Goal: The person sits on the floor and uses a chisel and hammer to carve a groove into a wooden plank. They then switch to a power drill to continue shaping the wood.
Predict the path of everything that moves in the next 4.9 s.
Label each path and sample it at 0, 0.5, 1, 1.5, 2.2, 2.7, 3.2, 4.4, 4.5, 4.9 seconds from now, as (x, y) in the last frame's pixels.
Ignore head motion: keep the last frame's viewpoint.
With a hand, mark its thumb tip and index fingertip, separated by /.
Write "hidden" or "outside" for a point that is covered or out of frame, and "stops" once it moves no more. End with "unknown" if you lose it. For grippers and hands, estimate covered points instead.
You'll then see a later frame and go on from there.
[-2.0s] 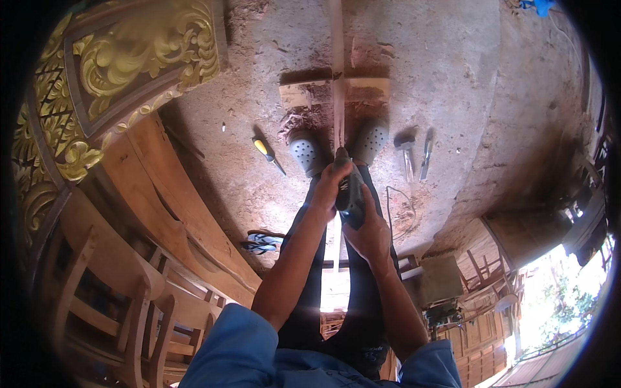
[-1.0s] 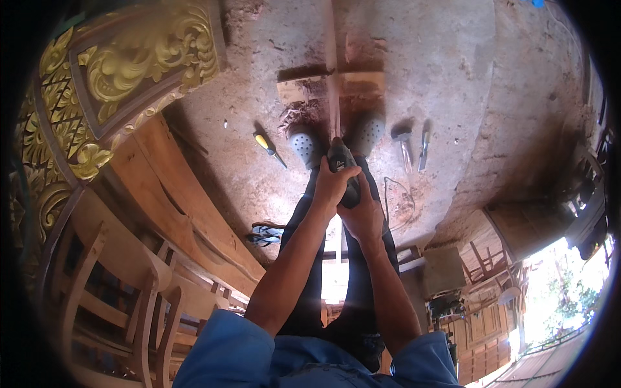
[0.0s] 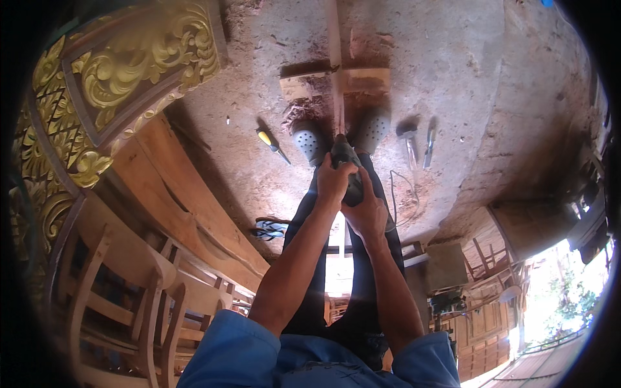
dark green power drill: (350, 177) (350, 172) (348, 171) (352, 178) (350, 169) (350, 167) (351, 176) (349, 160) stops
left hand: (353, 166)/(344, 156) (354, 162)/(345, 151) (354, 151)/(348, 143) (357, 158)/(350, 150) (355, 148)/(354, 149) (354, 145)/(355, 145) (354, 155)/(354, 149) (347, 138)/(352, 140) stops
right hand: (340, 201)/(363, 167) (341, 198)/(364, 163) (347, 198)/(362, 161) (348, 207)/(366, 170) (351, 194)/(362, 156) (351, 191)/(362, 155) (354, 203)/(364, 164) (358, 186)/(358, 145) stops

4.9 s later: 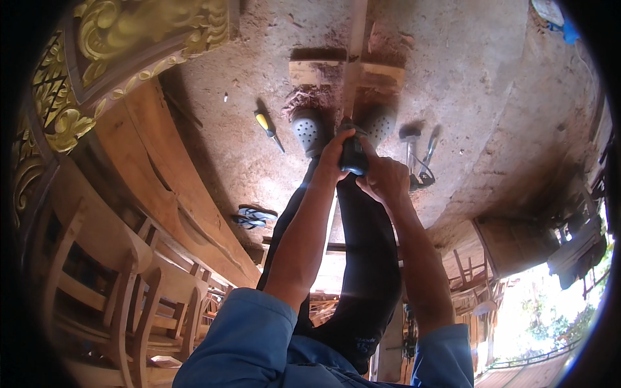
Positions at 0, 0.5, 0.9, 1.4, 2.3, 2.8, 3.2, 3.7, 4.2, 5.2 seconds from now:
dark green power drill: (352, 151) (353, 153) (354, 173) (357, 179) (357, 176) (356, 174) (354, 174) (351, 171) (352, 169) (354, 162)
left hand: (352, 130)/(357, 132) (353, 133)/(356, 133) (357, 151)/(356, 147) (360, 159)/(355, 150) (360, 155)/(354, 146) (362, 153)/(354, 144) (360, 153)/(352, 145) (356, 149)/(351, 144) (358, 148)/(352, 142) (357, 140)/(352, 134)
right hand: (362, 180)/(364, 139) (358, 182)/(365, 142) (359, 205)/(370, 159) (356, 211)/(373, 169) (355, 207)/(373, 165) (352, 206)/(372, 164) (348, 204)/(369, 164) (345, 201)/(367, 162) (351, 199)/(369, 157) (355, 189)/(369, 150)

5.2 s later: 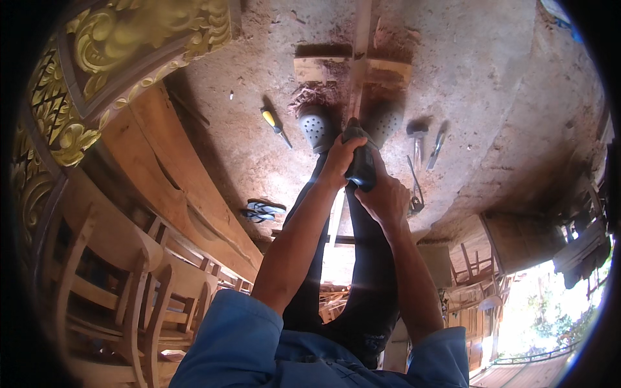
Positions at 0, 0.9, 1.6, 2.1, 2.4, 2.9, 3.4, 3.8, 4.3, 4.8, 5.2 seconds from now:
dark green power drill: (361, 160) (362, 166) (362, 157) (361, 153) (358, 150) (358, 146) (357, 152) (370, 179) (425, 190) (368, 180) (364, 175)
left hand: (363, 138)/(359, 132) (366, 153)/(355, 143) (359, 141)/(355, 132) (355, 137)/(354, 130) (350, 134)/(352, 130) (350, 130)/(354, 127) (355, 127)/(361, 129) (346, 146)/(363, 153) (304, 31)/(299, 25) (369, 149)/(377, 157) (364, 145)/(371, 151)
right hand: (362, 188)/(376, 149) (355, 194)/(375, 155) (355, 180)/(374, 146) (362, 178)/(371, 141) (368, 175)/(369, 135) (367, 171)/(369, 132) (356, 179)/(374, 143) (369, 215)/(391, 175) (414, 233)/(438, 197) (366, 214)/(387, 175) (361, 208)/(382, 170)

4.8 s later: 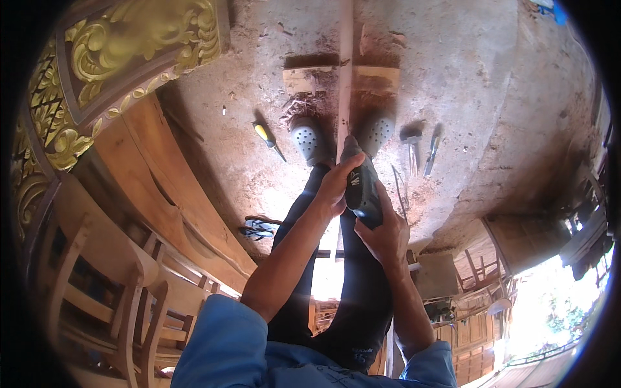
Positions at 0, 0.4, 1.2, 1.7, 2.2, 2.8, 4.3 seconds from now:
dark green power drill: (361, 186) (357, 182) (357, 181) (353, 179) (353, 178) (352, 173) (352, 163)
left hand: (360, 154)/(369, 162) (355, 150)/(362, 157) (357, 149)/(363, 155) (356, 152)/(362, 154) (354, 150)/(360, 153) (354, 145)/(358, 150) (351, 135)/(356, 139)
right hand: (361, 222)/(381, 179) (356, 216)/(375, 174) (355, 213)/(375, 173) (350, 211)/(371, 173) (348, 208)/(370, 172) (346, 200)/(368, 165) (353, 192)/(369, 152)

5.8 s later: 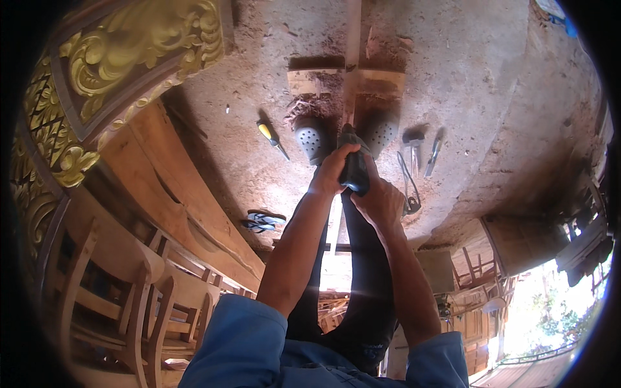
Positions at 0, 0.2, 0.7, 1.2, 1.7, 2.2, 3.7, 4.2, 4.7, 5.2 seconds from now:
dark green power drill: (354, 166) (354, 164) (353, 159) (356, 181) (358, 187) (359, 184) (355, 172) (361, 196) (361, 196) (360, 188)
left hand: (356, 144)/(359, 148) (356, 143)/(359, 147) (351, 136)/(358, 135) (355, 156)/(362, 155) (359, 160)/(362, 160) (359, 157)/(363, 158) (355, 149)/(360, 149) (363, 172)/(362, 166) (365, 172)/(363, 165) (365, 167)/(363, 160)
right hand: (356, 194)/(369, 154) (357, 192)/(368, 153) (360, 188)/(366, 147) (359, 212)/(372, 170) (354, 217)/(375, 176) (356, 215)/(375, 174) (355, 201)/(370, 162) (356, 229)/(382, 196) (351, 227)/(380, 201) (354, 220)/(381, 183)

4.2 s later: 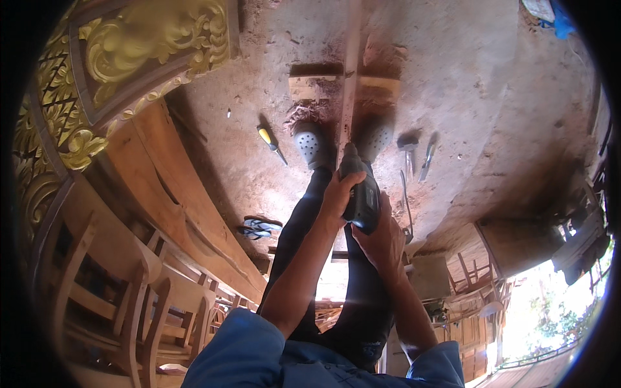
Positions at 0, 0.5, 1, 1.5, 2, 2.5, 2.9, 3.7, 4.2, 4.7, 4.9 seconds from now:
dark green power drill: (360, 194) (359, 194) (358, 187) (357, 186) (346, 191) (354, 186) (356, 176) (357, 188) (412, 186) (386, 194) (363, 187)
left hand: (361, 171)/(360, 166) (363, 171)/(361, 165) (364, 166)/(361, 161) (361, 165)/(358, 160) (350, 178)/(350, 166) (357, 168)/(359, 160) (353, 152)/(359, 152) (346, 168)/(358, 166) (337, 166)/(321, 154) (336, 101)/(332, 117) (351, 147)/(364, 163)
right hand: (355, 227)/(380, 194) (351, 225)/(378, 200) (353, 218)/(378, 182) (350, 216)/(376, 181) (344, 223)/(365, 189) (352, 219)/(374, 182) (355, 205)/(376, 166) (362, 221)/(379, 176) (403, 225)/(427, 194) (378, 232)/(406, 197) (359, 222)/(387, 185)

